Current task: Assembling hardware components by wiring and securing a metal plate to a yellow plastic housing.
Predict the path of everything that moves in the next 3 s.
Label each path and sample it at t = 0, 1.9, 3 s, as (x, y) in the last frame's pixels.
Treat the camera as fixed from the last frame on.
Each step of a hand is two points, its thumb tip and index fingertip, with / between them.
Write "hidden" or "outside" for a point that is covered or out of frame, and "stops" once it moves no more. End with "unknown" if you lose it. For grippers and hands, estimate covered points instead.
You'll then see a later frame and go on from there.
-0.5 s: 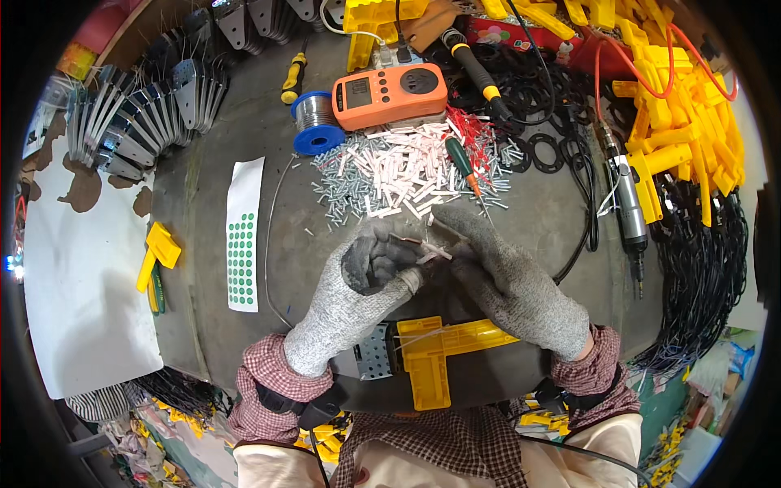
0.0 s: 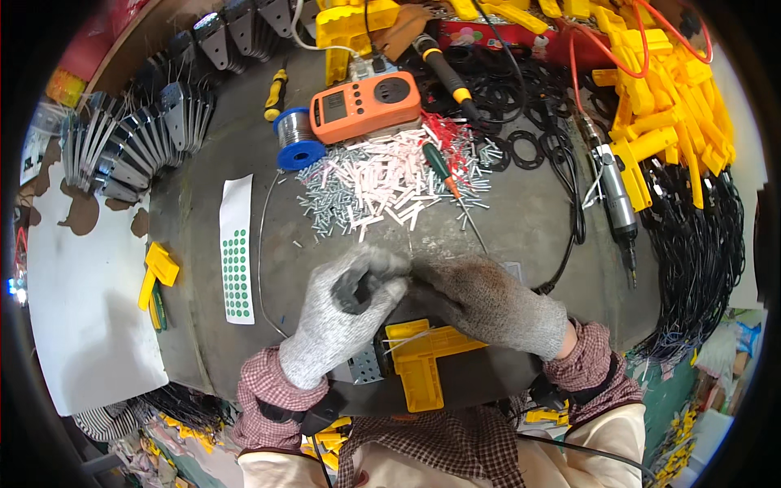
black power cord with red and blue leads: (571, 238) (598, 236) (557, 251)
left hand: (404, 287)/(401, 273) (415, 269)/(437, 257) (414, 271)/(412, 254)
right hand: (424, 299)/(405, 264) (481, 189)/(449, 186) (441, 265)/(440, 251)

